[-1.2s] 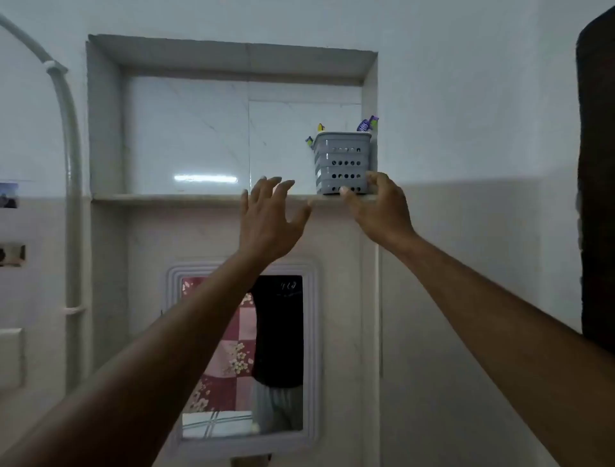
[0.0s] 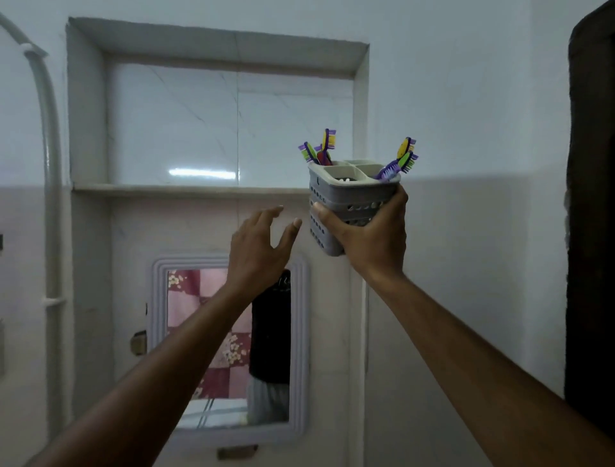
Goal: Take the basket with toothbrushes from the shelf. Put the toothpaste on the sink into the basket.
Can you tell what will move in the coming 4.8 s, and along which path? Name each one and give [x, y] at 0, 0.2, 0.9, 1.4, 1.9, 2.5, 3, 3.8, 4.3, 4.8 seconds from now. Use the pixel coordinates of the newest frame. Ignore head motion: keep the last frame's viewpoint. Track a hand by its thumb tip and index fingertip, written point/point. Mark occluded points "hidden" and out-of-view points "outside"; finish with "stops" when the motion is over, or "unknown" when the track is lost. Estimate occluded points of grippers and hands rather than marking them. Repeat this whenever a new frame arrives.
gray perforated toothbrush basket: [352, 207] [347, 286] outside outside outside outside outside outside outside outside
left hand: [297, 223]/[282, 209] [292, 292]/[279, 277] outside outside outside outside outside outside outside outside
right hand: [315, 204]/[386, 177] [311, 291]/[379, 255] outside outside outside outside outside outside outside outside

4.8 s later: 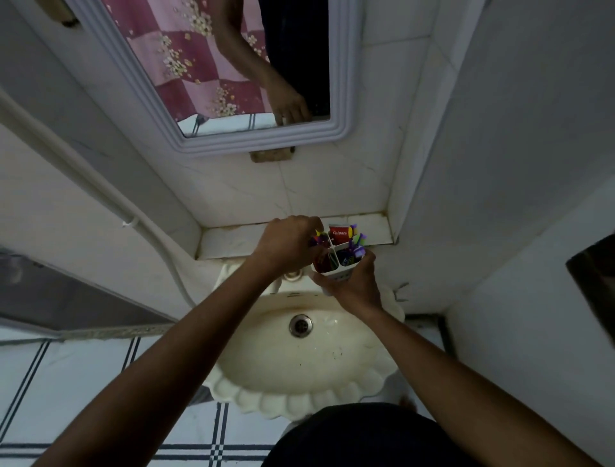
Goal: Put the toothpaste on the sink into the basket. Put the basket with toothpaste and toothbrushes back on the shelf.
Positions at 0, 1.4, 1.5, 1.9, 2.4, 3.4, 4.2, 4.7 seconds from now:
gray perforated toothbrush basket: [339, 257] [364, 201] [383, 169] outside hidden hidden hidden hidden
red and blue toothpaste tube with white cap: [339, 235] [376, 150] [407, 96] hidden hidden hidden hidden hidden
red toothpaste tube with red cap: [323, 258] [352, 163] [371, 118] hidden hidden hidden hidden hidden
left hand: [324, 244]/[319, 226] [300, 186]/[290, 167] [306, 156]/[292, 132] outside unknown
right hand: [310, 274]/[354, 248] [331, 201]/[400, 168] [347, 169]/[428, 128] outside unknown

